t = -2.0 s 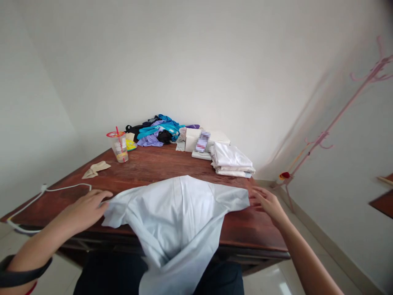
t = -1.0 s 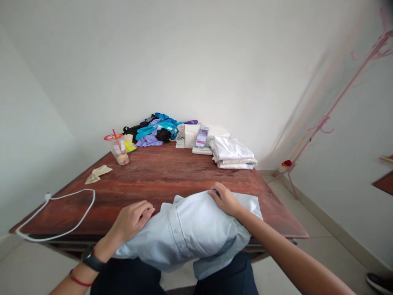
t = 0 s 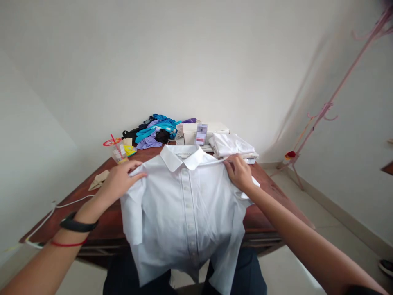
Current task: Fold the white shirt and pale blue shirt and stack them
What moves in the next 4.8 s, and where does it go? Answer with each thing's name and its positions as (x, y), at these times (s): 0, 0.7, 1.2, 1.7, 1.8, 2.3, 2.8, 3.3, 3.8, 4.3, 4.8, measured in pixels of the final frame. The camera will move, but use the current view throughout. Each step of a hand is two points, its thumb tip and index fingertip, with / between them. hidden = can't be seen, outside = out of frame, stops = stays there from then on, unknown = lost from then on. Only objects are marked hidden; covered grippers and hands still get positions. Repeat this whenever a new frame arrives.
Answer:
left hand: (146, 174)/(143, 168) (172, 184)/(168, 173) (169, 176)/(167, 170) (172, 176)/(168, 173) (173, 176)/(168, 172) (174, 171)/(168, 162) (174, 167)/(171, 159) (191, 187)/(188, 176) stops
right hand: (227, 163)/(225, 162) (216, 183)/(215, 170) (194, 171)/(196, 167) unknown

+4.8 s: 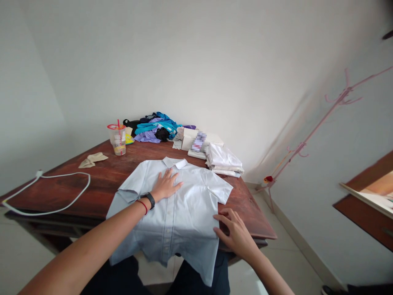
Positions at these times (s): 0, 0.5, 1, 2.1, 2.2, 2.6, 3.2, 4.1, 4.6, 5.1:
pale blue short-sleeved shirt: (170, 209) (168, 209) (166, 205) (165, 206) (165, 205) (167, 207) (169, 202) (170, 204) (169, 205) (172, 201)
left hand: (182, 183)/(179, 174) (201, 194)/(199, 180) (203, 187)/(206, 182) unknown
right hand: (217, 228)/(213, 218) (214, 211)/(223, 194) (211, 190)/(217, 178) (197, 207)/(194, 194) (195, 208)/(193, 195) (195, 207)/(195, 193) (175, 229)/(172, 208) (181, 198)/(186, 193) unknown

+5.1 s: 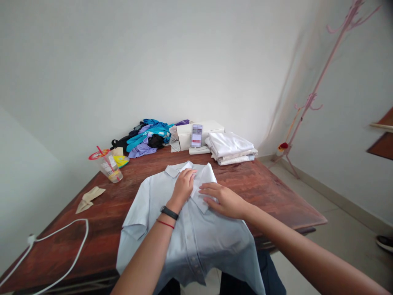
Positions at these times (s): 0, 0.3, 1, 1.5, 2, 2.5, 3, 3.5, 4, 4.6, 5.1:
left hand: (193, 176)/(199, 172) (212, 190)/(209, 172) unknown
right hand: (205, 200)/(197, 193) (207, 193)/(203, 179) (228, 198)/(223, 192) (234, 214)/(226, 201) (204, 173)/(201, 170) (201, 180)/(200, 172) (202, 180)/(200, 172) (202, 179)/(200, 172) (203, 179)/(200, 171) (211, 170)/(209, 167) (209, 171)/(206, 169)

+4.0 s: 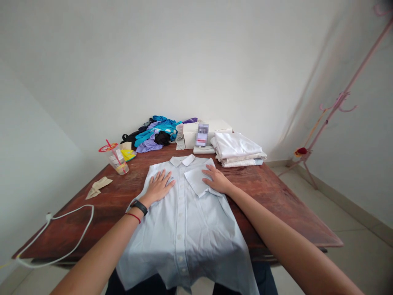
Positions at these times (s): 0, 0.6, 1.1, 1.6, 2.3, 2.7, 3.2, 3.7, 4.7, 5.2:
pale blue short-sleeved shirt: (182, 220) (180, 221) (176, 218) (171, 218) (164, 222) (171, 221) (167, 218) (165, 218) (165, 217) (170, 217)
left hand: (174, 181)/(170, 172) (178, 181)/(177, 173) (243, 259)/(259, 260) (212, 269)/(228, 279) (172, 289)/(174, 293) unknown
right hand: (204, 179)/(202, 171) (212, 171)/(212, 168) (210, 172)/(208, 169) (205, 163)/(204, 163) (178, 164)/(178, 162) (181, 165)/(181, 159) (181, 175)/(180, 166) (185, 161)/(185, 156) (183, 151)/(183, 154) (180, 155)/(179, 156)

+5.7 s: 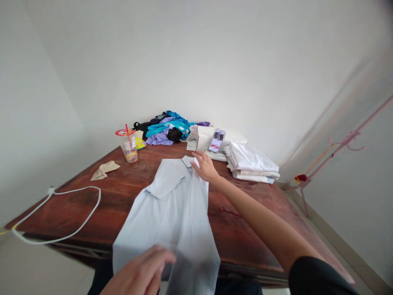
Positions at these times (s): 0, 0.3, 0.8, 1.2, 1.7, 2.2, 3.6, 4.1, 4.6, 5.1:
left hand: (168, 251)/(179, 234) (208, 230)/(206, 205) (203, 244)/(213, 231) (211, 263)/(215, 265) (213, 263)/(223, 261) (205, 255)/(210, 264) unknown
right hand: (191, 164)/(191, 155) (185, 183)/(181, 177) (198, 169)/(192, 166) (198, 173)/(191, 167) (197, 172)/(191, 168) (197, 172)/(191, 168) (196, 173)/(192, 168) (185, 180)/(187, 169) (183, 178)/(186, 167) (184, 168)/(187, 161)

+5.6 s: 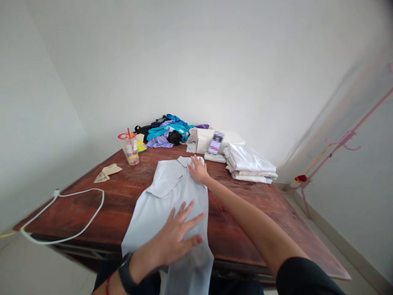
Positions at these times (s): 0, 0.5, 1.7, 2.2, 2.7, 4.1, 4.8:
pale blue short-sleeved shirt: (172, 215) (172, 211) (183, 217) (190, 221) (191, 219) (197, 209) (198, 212)
left hand: (198, 237)/(202, 212) (164, 182)/(156, 180) (164, 242)/(164, 221) (208, 286)/(220, 256) outside (214, 208)/(214, 190) outside/(227, 236)
right hand: (188, 166)/(190, 159) (186, 187)/(185, 177) (190, 162)/(192, 164) unknown

